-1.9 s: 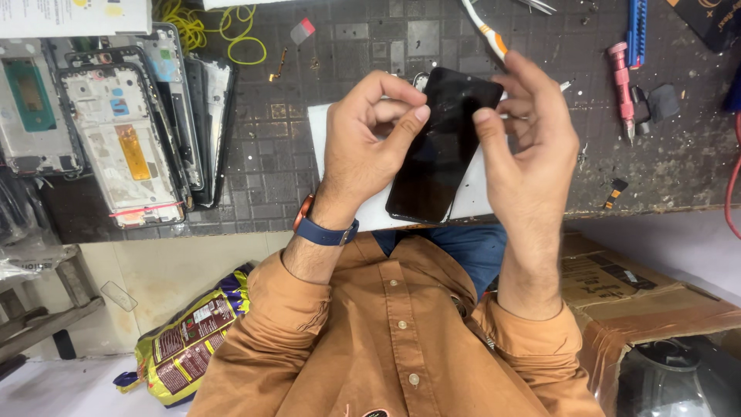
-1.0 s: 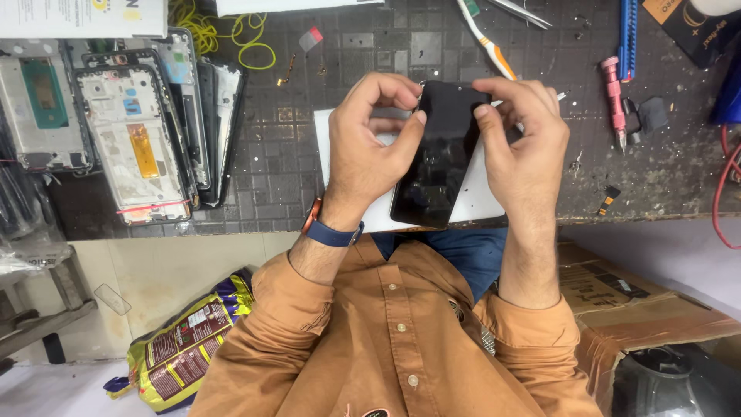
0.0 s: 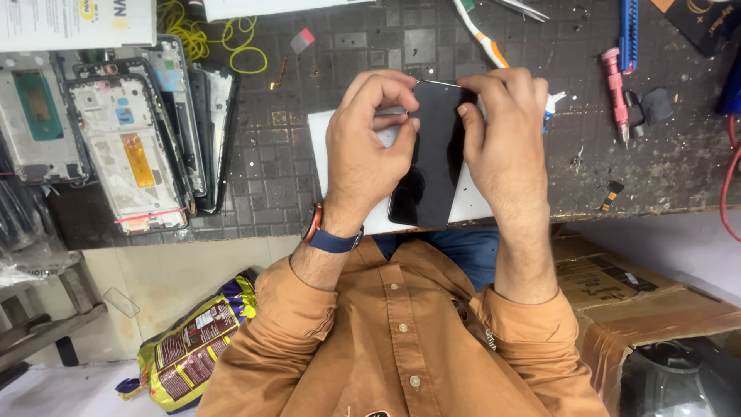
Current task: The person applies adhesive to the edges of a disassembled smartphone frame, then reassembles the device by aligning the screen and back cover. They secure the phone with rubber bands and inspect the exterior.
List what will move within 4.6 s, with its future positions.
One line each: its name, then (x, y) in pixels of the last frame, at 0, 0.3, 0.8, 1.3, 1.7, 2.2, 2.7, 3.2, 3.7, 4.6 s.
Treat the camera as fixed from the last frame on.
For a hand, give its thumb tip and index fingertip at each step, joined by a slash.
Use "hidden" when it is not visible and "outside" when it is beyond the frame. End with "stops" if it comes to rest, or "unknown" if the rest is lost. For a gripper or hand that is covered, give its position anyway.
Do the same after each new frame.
gold smartphone with black screen: (433, 155) (439, 158) (436, 154) (403, 134) (351, 149) (376, 169) (364, 160) (362, 178) (361, 181) (450, 229)
left hand: (413, 121)/(411, 107) (419, 120)/(401, 87) (426, 117)/(417, 127) (397, 134)/(408, 92) (351, 163)/(391, 121) (365, 192)/(425, 163) (358, 180)/(414, 144) (360, 200)/(414, 161) (352, 200)/(413, 155) (399, 164)/(494, 130)
right hand: (465, 108)/(465, 86) (476, 102)/(475, 89) (460, 129)/(486, 89) (428, 158)/(430, 146) (440, 29)/(403, 60) (257, 23)/(251, 15) (235, 2)/outside outside outside (532, 137)/(485, 121)

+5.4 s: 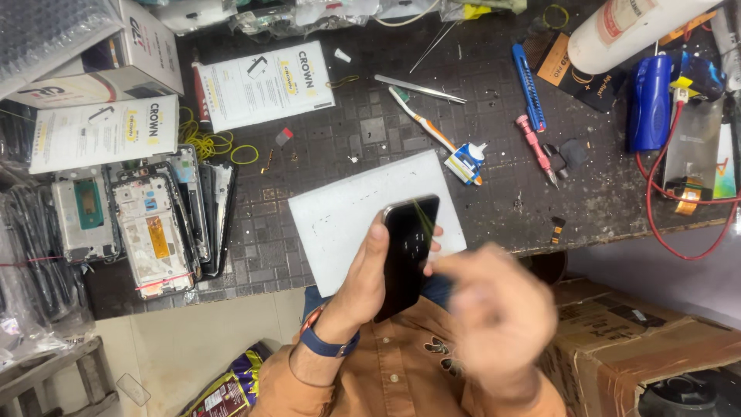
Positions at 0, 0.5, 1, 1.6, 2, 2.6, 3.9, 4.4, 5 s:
gold smartphone with black screen: (405, 255) (376, 244) (399, 256) (374, 243) (352, 244) (371, 238) (364, 229) stops
yellow rubber band: (426, 220) (369, 238) (445, 264) (425, 286) (394, 288) (389, 252) (367, 223) stops
thin brownish rubber band: (344, 81) (344, 81) (344, 81) (344, 81) (344, 81) (344, 81) (344, 81) (356, 111) (373, 155)
left hand: (370, 225)/(422, 211) (329, 212)/(385, 195) (386, 236)/(387, 212) (375, 242)/(380, 196) (331, 237)/(324, 194) (347, 217)/(344, 201) (368, 213)/(392, 206) (366, 214)/(397, 203) (321, 193)/(388, 196)
right hand: (462, 283)/(447, 264) (387, 307)/(395, 285) (434, 278)/(455, 276) (409, 299)/(427, 306) (397, 314)/(400, 300) (431, 298)/(467, 264) (400, 213)/(397, 199) (331, 98)/(330, 90) (378, 155)/(381, 150)

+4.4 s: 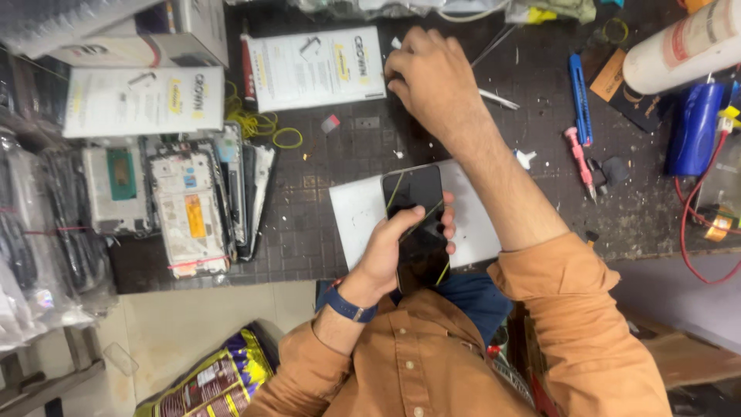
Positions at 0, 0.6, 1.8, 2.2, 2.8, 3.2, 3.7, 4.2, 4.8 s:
gold smartphone with black screen: (418, 227) (415, 227) (417, 230) (422, 231) (440, 250) (432, 256) (423, 258) (408, 233) (406, 239)
yellow rubber band: (421, 220) (416, 223) (419, 225) (428, 225) (442, 247) (436, 252) (417, 257) (408, 232) (402, 235)
thin brownish rubber band: (419, 109) (434, 153) (344, 147) stops
left hand: (421, 212)/(451, 204) (375, 185)/(444, 196) (374, 187)/(446, 194) (377, 191)/(453, 197) (412, 200)/(473, 221) (428, 214)/(468, 237) (401, 190)/(461, 229) (361, 184)/(431, 180) (366, 188)/(421, 204)
right hand: (393, 89)/(393, 80) (442, 154)/(444, 149) (450, 196)/(448, 200) (484, 171)/(475, 185) (437, 168)/(409, 164) (407, 242)/(417, 246) (400, 253)/(405, 253) (439, 280)/(464, 270) (418, 325)/(456, 300)

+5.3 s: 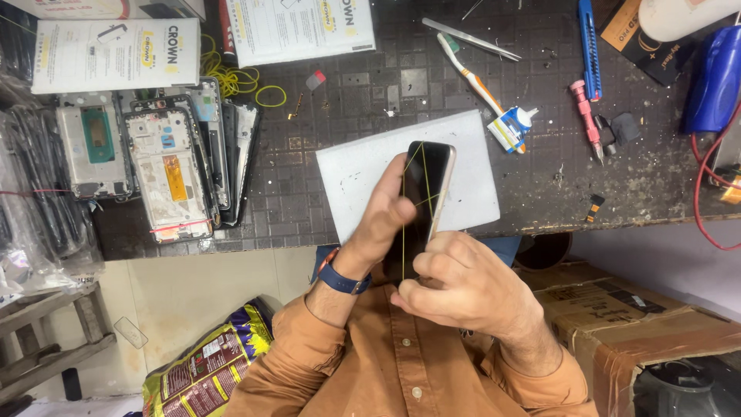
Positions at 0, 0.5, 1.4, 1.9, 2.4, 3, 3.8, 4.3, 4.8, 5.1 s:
gold smartphone with black screen: (421, 208) (400, 228) (359, 201) (365, 203) (370, 205) (376, 204) (403, 185) (399, 186) (400, 186) (406, 193)
yellow rubber band: (417, 204) (401, 231) (363, 214) (370, 217) (373, 217) (379, 214) (403, 176) (400, 178) (401, 179) (402, 188)
left hand: (409, 206)/(430, 156) (407, 219)/(422, 193) (317, 178)/(378, 148) (325, 184)/(408, 132) (331, 181)/(425, 138) (327, 163)/(424, 141) (378, 163)/(419, 137) (378, 166)/(417, 144) (360, 157)/(414, 137) (373, 166)/(411, 153)
right hand: (395, 297)/(415, 292) (384, 301)/(409, 267) (404, 256)/(401, 252) (407, 269)/(426, 255) (384, 277)/(414, 237) (396, 274)/(418, 231) (432, 243)/(426, 221) (439, 238)/(440, 207) (436, 242)/(436, 215) (436, 254)/(450, 232)

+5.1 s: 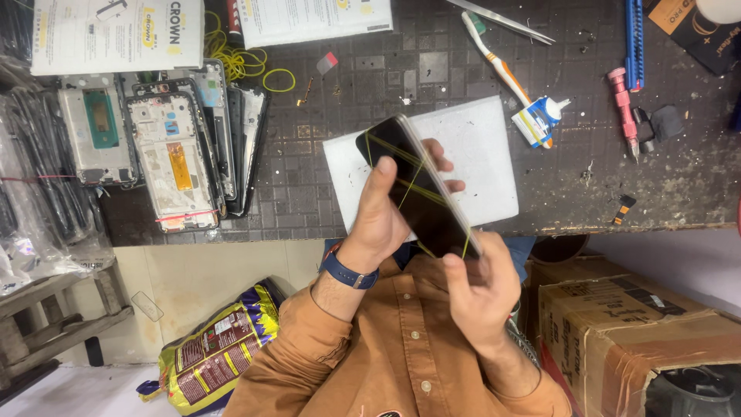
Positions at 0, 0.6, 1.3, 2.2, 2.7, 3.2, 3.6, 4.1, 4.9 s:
gold smartphone with black screen: (418, 188) (387, 188) (397, 190) (408, 198) (394, 191) (423, 195) (387, 200) (350, 198) (354, 198)
yellow rubber band: (415, 183) (395, 203) (406, 208) (420, 217) (416, 223) (433, 204) (395, 235) (352, 196) (352, 190)
left hand: (383, 159)/(426, 143) (357, 168)/(414, 141) (392, 178)/(435, 152) (405, 176)/(464, 143) (361, 157)/(445, 135) (413, 166)/(439, 136) (389, 190)/(433, 131) (309, 179)/(389, 137) (308, 177)/(380, 140)
right hand: (448, 252)/(463, 231) (428, 244)/(434, 230) (425, 241)/(432, 237) (505, 305)/(506, 287) (452, 262)/(499, 249) (426, 288)/(468, 271) (384, 294)/(418, 262) (374, 269)/(391, 250) (396, 252)/(408, 252)

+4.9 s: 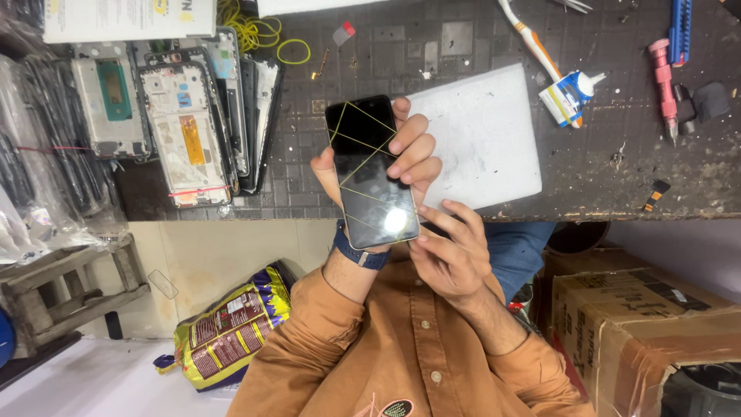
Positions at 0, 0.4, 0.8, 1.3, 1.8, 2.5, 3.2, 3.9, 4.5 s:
gold smartphone with black screen: (372, 173) (384, 165) (404, 166) (425, 170) (428, 169) (428, 166) (420, 159) (458, 211) (457, 210)
yellow rubber band: (369, 164) (379, 160) (398, 167) (412, 171) (417, 169) (418, 166) (414, 161) (454, 213) (453, 212)
left hand: (324, 149)/(402, 111) (331, 164)/(392, 85) (377, 189)/(384, 85) (408, 199)/(401, 124) (407, 198)/(410, 119) (407, 196)/(415, 117) (385, 159)/(425, 115) (411, 161)/(501, 212) (426, 164)/(494, 207)
right hand: (412, 233)/(425, 233) (432, 239)/(464, 213) (443, 232)/(486, 193) (477, 228)/(508, 198) (486, 228)/(509, 207) (482, 227)/(506, 213) (458, 221)/(491, 192) (529, 189)/(511, 162) (486, 183)/(495, 171)

